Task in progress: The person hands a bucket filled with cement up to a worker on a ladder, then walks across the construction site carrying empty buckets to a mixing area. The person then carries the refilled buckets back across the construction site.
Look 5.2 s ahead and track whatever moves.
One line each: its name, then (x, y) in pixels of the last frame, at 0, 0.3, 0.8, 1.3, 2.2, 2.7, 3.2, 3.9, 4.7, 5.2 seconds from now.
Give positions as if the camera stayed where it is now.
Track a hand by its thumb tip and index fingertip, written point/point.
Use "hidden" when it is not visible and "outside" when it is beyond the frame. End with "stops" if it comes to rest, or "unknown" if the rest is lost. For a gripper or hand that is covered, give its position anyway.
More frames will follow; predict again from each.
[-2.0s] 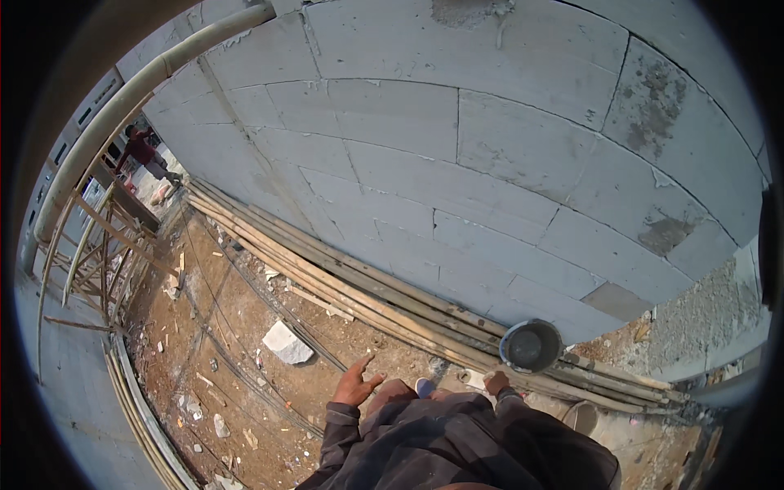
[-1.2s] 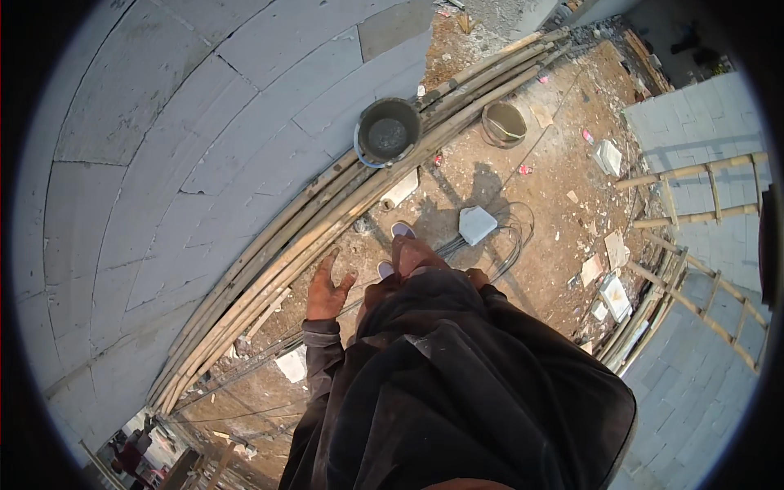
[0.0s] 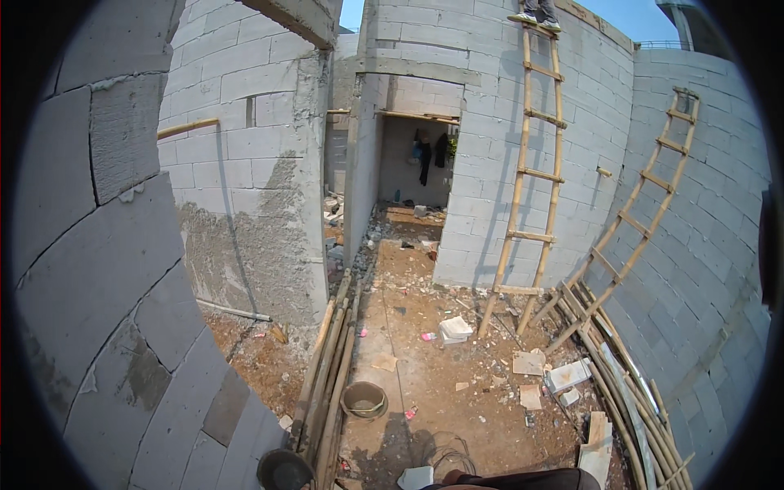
left hand: outside/(305, 488) outside/(295, 486) outside/(281, 483) outside (295, 488)/(239, 478) (317, 482)/(261, 465) outside/(242, 483) (317, 482)/(258, 473) (303, 487)/(249, 474) outside

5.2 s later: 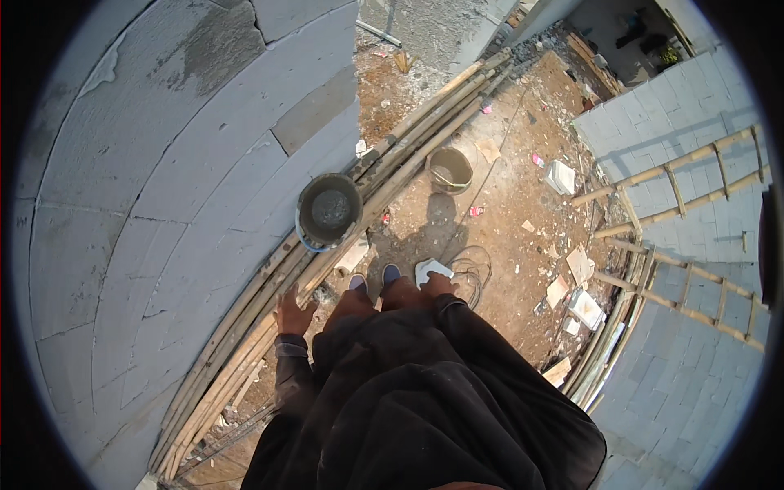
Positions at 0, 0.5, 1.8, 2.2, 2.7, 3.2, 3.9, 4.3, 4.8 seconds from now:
left hand: (317, 301)/(294, 282) (389, 270)/(385, 239) (489, 291)/(518, 234) (443, 183)/(442, 167) (529, 193)/(549, 161) (569, 157)/(574, 114) (596, 141)/(599, 113) (579, 139)/(568, 116) (546, 132)/(526, 121)
right hand: (424, 280)/(431, 275) (449, 330)/(450, 334) (532, 264)/(568, 250) (500, 255)/(531, 228) (542, 233)/(566, 213) (585, 182)/(606, 173) (599, 150)/(613, 139) (583, 177)/(583, 175) (558, 174)/(558, 174)

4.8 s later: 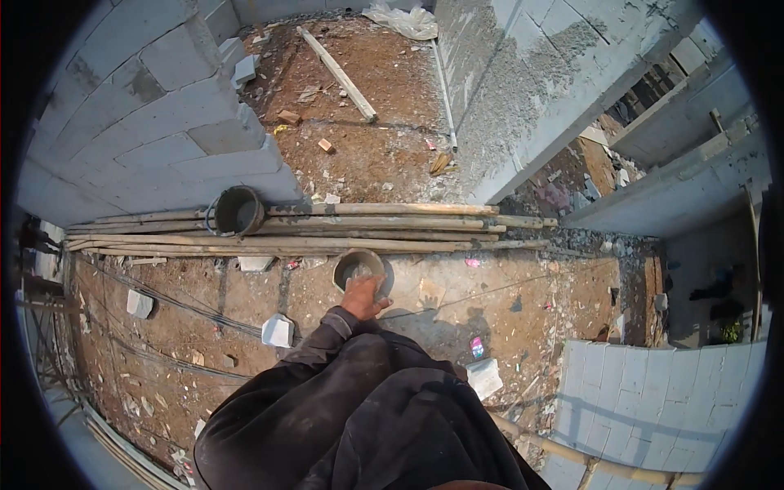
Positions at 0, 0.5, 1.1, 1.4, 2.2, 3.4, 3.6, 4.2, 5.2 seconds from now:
left hand: (387, 299)/(379, 272) (366, 273)/(361, 222) (352, 225)/(304, 185) (417, 238)/(393, 188) (353, 228)/(301, 188) (372, 230)/(336, 174) (383, 216)/(340, 167) (361, 221)/(307, 177) (313, 200)/(248, 184)
right hand: (442, 367)/(447, 367) (409, 276)/(429, 246) (410, 224)/(423, 179) (434, 223)/(455, 182) (401, 212)/(411, 166) (407, 207)/(427, 162) (416, 213)/(432, 165) (418, 227)/(425, 179) (391, 240)/(392, 195)

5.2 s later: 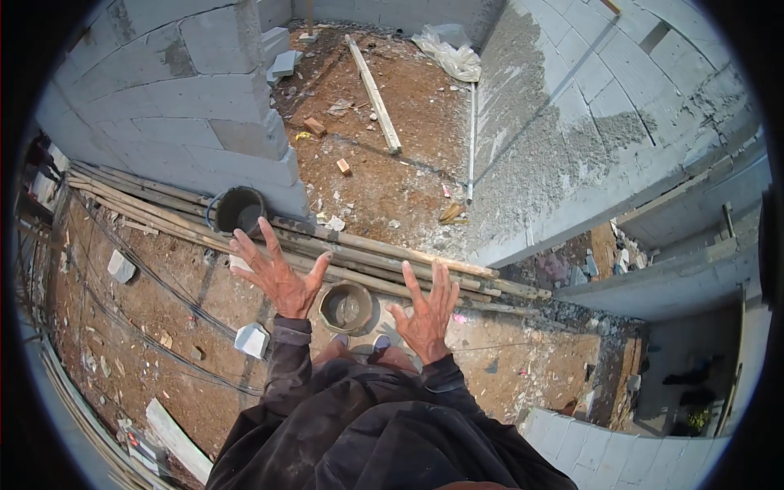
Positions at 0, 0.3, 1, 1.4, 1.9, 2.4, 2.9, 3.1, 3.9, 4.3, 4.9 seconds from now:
left hand: (326, 249)/(262, 218) (396, 297)/(362, 239) (379, 283)/(360, 230) (410, 292)/(381, 233) (435, 315)/(442, 258) (414, 293)/(398, 238) (340, 249)/(310, 198) (343, 254)/(309, 200) (287, 390)/(268, 389) (276, 439)/(273, 446) (233, 387)/(229, 392)

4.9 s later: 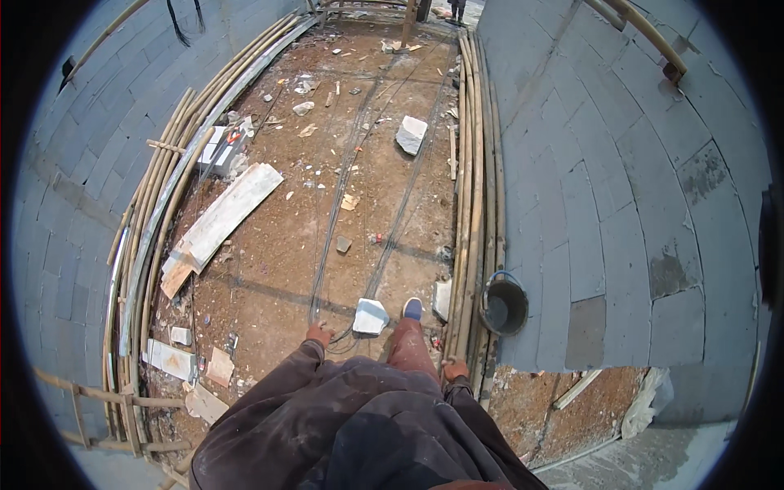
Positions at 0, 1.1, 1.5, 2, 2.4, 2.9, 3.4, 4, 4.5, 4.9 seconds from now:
left hand: (334, 329)/(324, 319) (364, 300)/(362, 307) (319, 177)/(307, 186) (322, 143)/(313, 148) (333, 96)/(327, 107) (346, 11)/(346, 22) outside outside outside (453, 7)/(458, 5)
right hand: (442, 363)/(446, 356) (420, 208)/(421, 207) (426, 143)/(424, 143) (423, 125)/(427, 130) (408, 71)/(413, 74) (434, 44)/(429, 49) (446, 29)/(447, 30) (461, 19)/(462, 22) (460, 18)/(460, 22) (450, 12)/(453, 15)

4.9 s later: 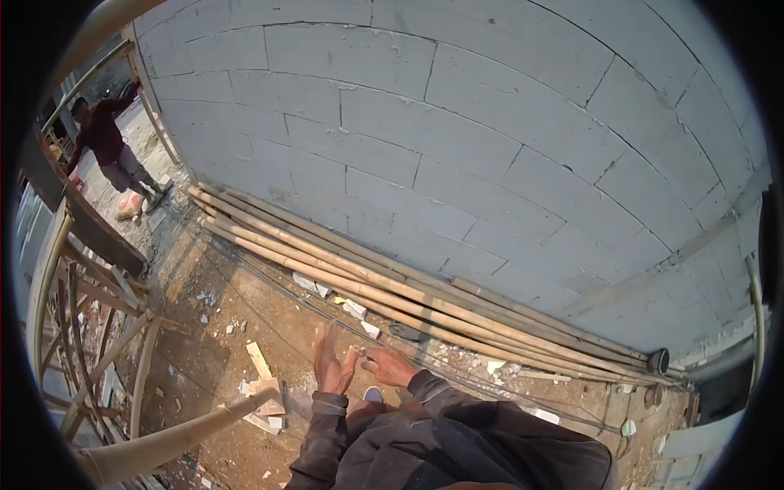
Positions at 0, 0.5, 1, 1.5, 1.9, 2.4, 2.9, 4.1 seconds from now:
left hand: (359, 350)/(334, 320) (460, 378)/(478, 347) (557, 415)/(591, 387) (620, 476)/(644, 466) (626, 476)/(647, 465) (631, 469)/(644, 455) (655, 459)/(663, 451) (689, 456)/(697, 446)
right hand: (366, 361)/(364, 347) (512, 450)/(524, 445) (535, 489)/outside outside outside outside outside (673, 480)/(670, 482)

